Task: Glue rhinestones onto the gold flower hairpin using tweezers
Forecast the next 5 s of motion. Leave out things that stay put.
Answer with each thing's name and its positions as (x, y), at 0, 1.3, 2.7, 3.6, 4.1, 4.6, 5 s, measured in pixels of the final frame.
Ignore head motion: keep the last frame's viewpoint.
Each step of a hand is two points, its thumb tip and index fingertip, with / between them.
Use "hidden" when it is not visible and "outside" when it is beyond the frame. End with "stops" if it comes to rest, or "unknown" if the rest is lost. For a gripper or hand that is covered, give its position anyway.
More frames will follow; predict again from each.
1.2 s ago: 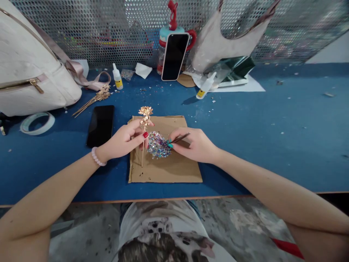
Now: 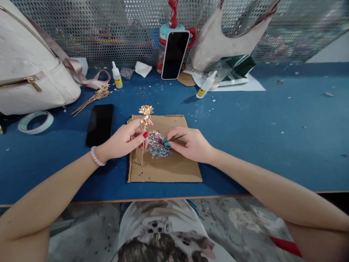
metal tweezers: (175, 139) (175, 139) (160, 165) (160, 164) (160, 163) (162, 161) (180, 154)
right hand: (170, 142)/(168, 143) (170, 142)/(167, 143) (154, 167)/(155, 168) (154, 166)/(154, 168) (155, 165)/(153, 167) (157, 165)/(156, 166) (169, 155)/(168, 159)

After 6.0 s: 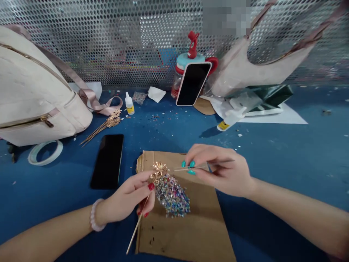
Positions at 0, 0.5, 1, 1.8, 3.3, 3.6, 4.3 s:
gold flower hairpin: (155, 179) (149, 174) (153, 176) (155, 179) (158, 184) stops
metal tweezers: (194, 168) (189, 160) (190, 162) (198, 177) (195, 180) stops
left hand: (156, 185)/(166, 178) (150, 178)/(157, 171) (152, 180)/(159, 175) (154, 183)/(162, 173) (158, 188)/(168, 178) (158, 188)/(168, 178) (158, 188)/(170, 182)
right hand: (191, 167)/(192, 169) (180, 162)/(180, 164) (181, 165)/(182, 167) (191, 176)/(189, 183) (187, 177)/(183, 185) unknown

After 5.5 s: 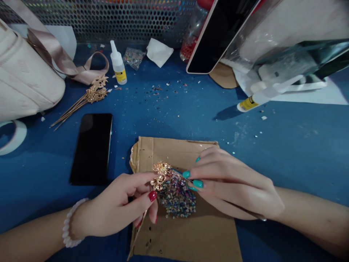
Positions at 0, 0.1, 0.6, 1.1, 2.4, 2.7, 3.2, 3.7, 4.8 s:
gold flower hairpin: (156, 185) (157, 185) (155, 181) (153, 177) (153, 178) (155, 186) (157, 188) stops
metal tweezers: (218, 195) (218, 195) (224, 192) (202, 161) (214, 158) (225, 178) (222, 186) stops
left hand: (156, 193)/(169, 175) (156, 194)/(169, 174) (155, 190)/(166, 172) (152, 186)/(162, 173) (153, 188)/(163, 172) (151, 195)/(168, 180) (152, 198)/(170, 194) (150, 199)/(168, 205) (151, 198)/(170, 192)
right hand: (199, 184)/(200, 196) (199, 185)/(200, 197) (205, 184)/(206, 195) (188, 161)/(188, 165) (199, 158)/(201, 164) (208, 177)/(211, 188) (205, 181)/(204, 193) stops

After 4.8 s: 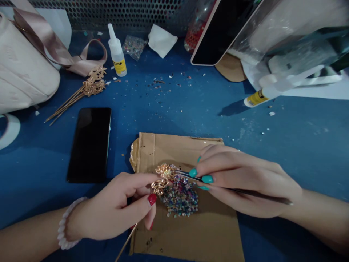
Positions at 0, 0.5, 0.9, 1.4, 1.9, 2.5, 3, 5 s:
metal tweezers: (232, 189) (234, 190) (234, 190) (241, 196) (238, 196) (237, 195) (242, 199) (235, 213)
left hand: (151, 197)/(171, 191) (152, 199)/(170, 199) (154, 198)/(166, 211) (154, 197)/(171, 203) (151, 199)/(166, 211) (155, 198)/(165, 213) (151, 200)/(161, 213) (155, 202)/(158, 218)
right hand: (213, 182)/(213, 196) (214, 182)/(214, 197) (213, 183)/(215, 198) (214, 187)/(219, 205) (215, 187)/(218, 202) (214, 188)/(215, 199) (212, 186)/(215, 199) (213, 201)/(211, 211)

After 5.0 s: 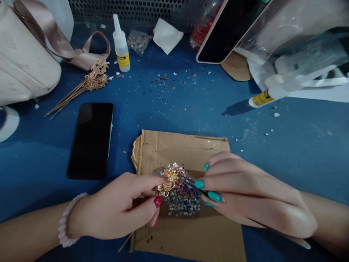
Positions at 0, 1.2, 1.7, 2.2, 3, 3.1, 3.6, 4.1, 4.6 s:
gold flower hairpin: (164, 188) (162, 184) (148, 169) (149, 168) (150, 165) (150, 165) (150, 165) (151, 165) (146, 169)
metal tweezers: (243, 213) (252, 213) (235, 173) (207, 183) (196, 176) (195, 177) (195, 177) (197, 178) (210, 188)
left hand: (157, 200)/(160, 217) (157, 197)/(168, 201) (147, 183)/(159, 168) (148, 182)/(164, 167) (148, 179)/(164, 164) (148, 179)/(165, 165) (147, 179)/(166, 168) (146, 179)/(162, 171) (153, 179)/(150, 183)
right hand: (219, 200)/(216, 211) (220, 196)/(228, 214) (212, 170)/(224, 181) (190, 181)/(189, 188) (180, 176)/(180, 180) (179, 176)/(179, 181) (179, 176)/(178, 183) (181, 177)/(181, 182) (191, 188)/(186, 193)

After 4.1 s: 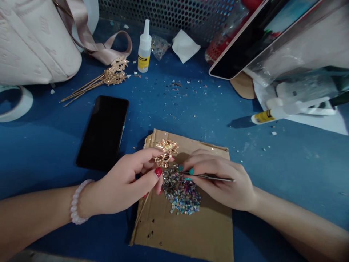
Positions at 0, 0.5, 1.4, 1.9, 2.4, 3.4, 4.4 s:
gold flower hairpin: (162, 161) (157, 164) (149, 161) (154, 164) (152, 162) (161, 170) (165, 170)
metal tweezers: (207, 177) (221, 186) (217, 219) (215, 217) (225, 223) (222, 185) (223, 184)
left hand: (157, 173)/(173, 167) (163, 174)/(160, 177) (168, 182)/(152, 178) (166, 180)/(150, 179) (160, 175)/(146, 176) (161, 171)/(157, 189) (163, 174)/(158, 186)
right hand: (190, 175)/(191, 179) (201, 185)/(199, 188) (202, 212)/(192, 214) (201, 213)/(191, 213) (214, 211)/(198, 211) (207, 184)/(201, 189) (208, 182)/(201, 185)

